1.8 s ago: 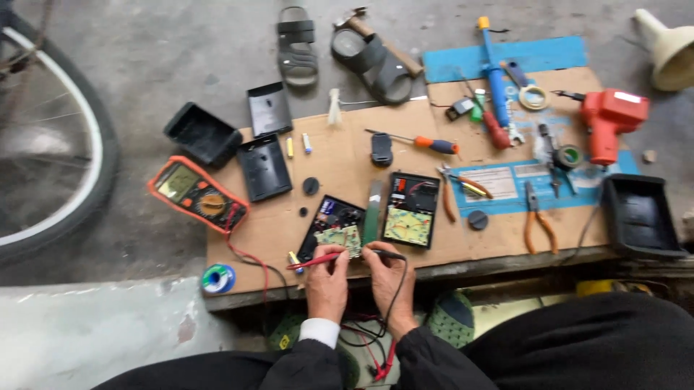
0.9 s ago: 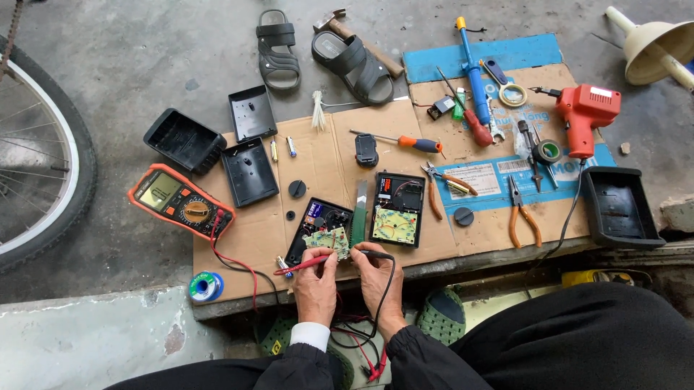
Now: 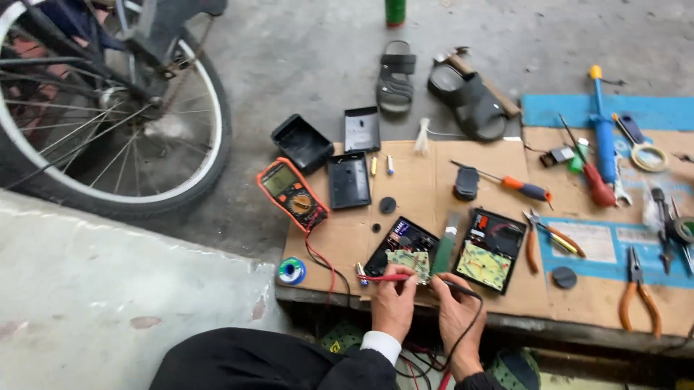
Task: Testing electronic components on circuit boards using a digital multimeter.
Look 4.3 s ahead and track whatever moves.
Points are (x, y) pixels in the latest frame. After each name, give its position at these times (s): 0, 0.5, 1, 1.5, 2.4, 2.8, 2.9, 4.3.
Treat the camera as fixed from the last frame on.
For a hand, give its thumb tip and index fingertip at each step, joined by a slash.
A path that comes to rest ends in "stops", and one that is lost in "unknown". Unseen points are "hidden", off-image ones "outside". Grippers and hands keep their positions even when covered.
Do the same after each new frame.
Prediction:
red multimeter test probe: (390, 277) (382, 275) (375, 283) (372, 280) (363, 279) (383, 274) (389, 274) (392, 275)
black multimeter test probe: (457, 287) (407, 278) (370, 271) (368, 268) (480, 279) (468, 285) (466, 282) (456, 280)
left hand: (415, 277)/(411, 276) (405, 270)/(405, 272) (385, 270)/(394, 272) (377, 268)/(392, 274) (380, 271)/(384, 268) (408, 271)/(409, 270) (412, 272)/(414, 272) (416, 273)/(415, 274)
right hand: (436, 279)/(435, 279) (385, 261)/(384, 257) (307, 208)/(302, 194) (313, 200)/(301, 198) (479, 251)/(499, 231) (444, 278)/(446, 273) (439, 276)/(442, 275) (433, 276)/(435, 274)

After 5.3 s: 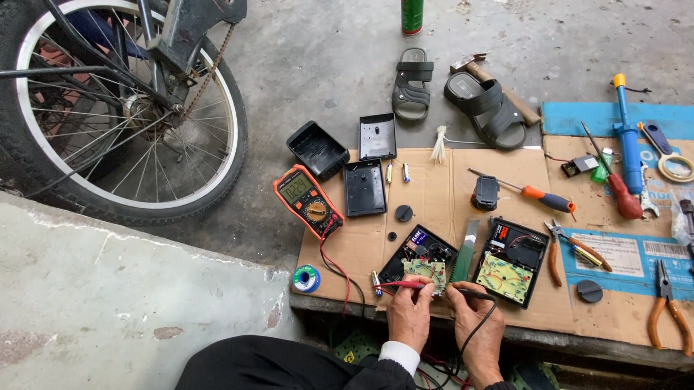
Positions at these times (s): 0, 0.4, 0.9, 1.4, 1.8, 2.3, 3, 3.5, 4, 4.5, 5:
red multimeter test probe: (406, 284) (406, 284) (406, 284) (405, 284) (407, 286) (440, 281) (482, 279) stops
black multimeter test probe: (474, 294) (473, 294) (474, 294) (472, 294) (471, 294) (547, 317) (568, 323) (566, 320) (570, 328) (562, 324) (563, 326)
left hand: (430, 285)/(429, 286) (430, 284)/(429, 286) (430, 286)/(429, 287) (430, 285)/(428, 286) (433, 286)/(430, 283) (468, 282)/(471, 283) (510, 287)/(509, 287) (514, 288)/(512, 289) (505, 287)/(508, 287) (509, 290)/(508, 291) (509, 291)/(507, 292)
right hand: (449, 289)/(451, 287) (449, 288)/(450, 286) (449, 289)/(450, 288) (450, 288)/(449, 287) (451, 290)/(455, 285) (521, 298)/(517, 294) (546, 306)/(546, 306) (541, 303)/(537, 302) stops

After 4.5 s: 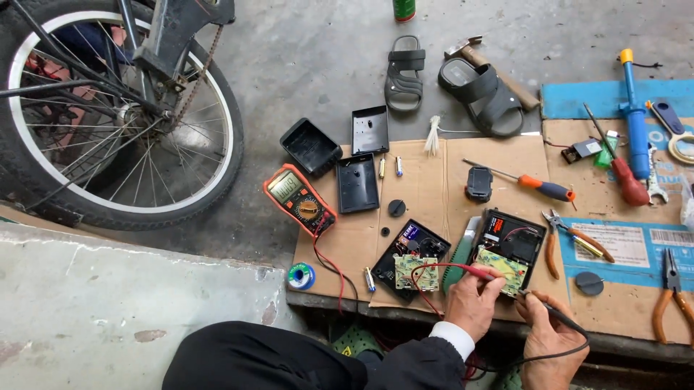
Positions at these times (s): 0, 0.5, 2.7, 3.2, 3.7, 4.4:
red multimeter test probe: (475, 272) (474, 272) hidden hidden (374, 297) (429, 273)
black multimeter test probe: (556, 313) (557, 314) (330, 229) (331, 233) (327, 236) (561, 295)
orange rotary dial of the multimeter: (307, 209) (307, 209) (319, 201) (320, 201) (312, 205) (309, 211)
right hand: (533, 293)/(532, 295) (533, 294)/(531, 295) (316, 199)/(312, 210) (312, 202)/(315, 207) (306, 207)/(305, 218) (600, 278)/(554, 286)

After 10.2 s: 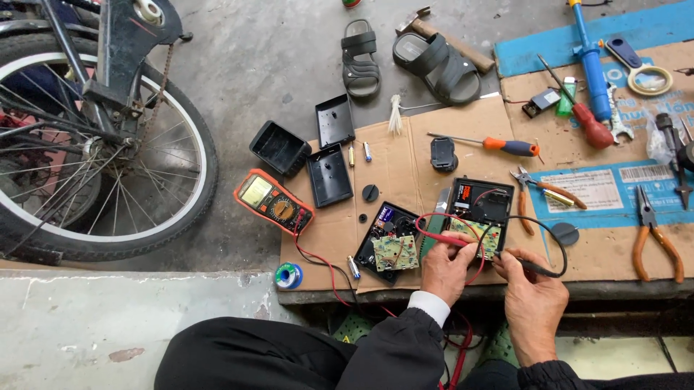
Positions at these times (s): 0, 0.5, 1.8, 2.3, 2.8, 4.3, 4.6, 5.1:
red multimeter test probe: (449, 241) (451, 240) (448, 241) (450, 242) (447, 242) (417, 378) (420, 345) (425, 297)
black multimeter test probe: (528, 265) (530, 267) (524, 267) (524, 268) (524, 268) (492, 355) (452, 292) (444, 289)
left hand: (475, 246)/(473, 245) (474, 246)/(472, 245) (470, 249)/(470, 248) (473, 249)/(470, 248) (468, 246)/(468, 243) (396, 348)/(390, 323) (388, 293)/(390, 273) (408, 274)/(419, 271)
right hand: (508, 253)/(507, 255) (506, 251)/(506, 253) (502, 252)/(501, 256) (503, 253)/(502, 255) (500, 254)/(500, 252) (465, 348)/(446, 310) (424, 281)/(423, 274) (423, 279)/(419, 280)

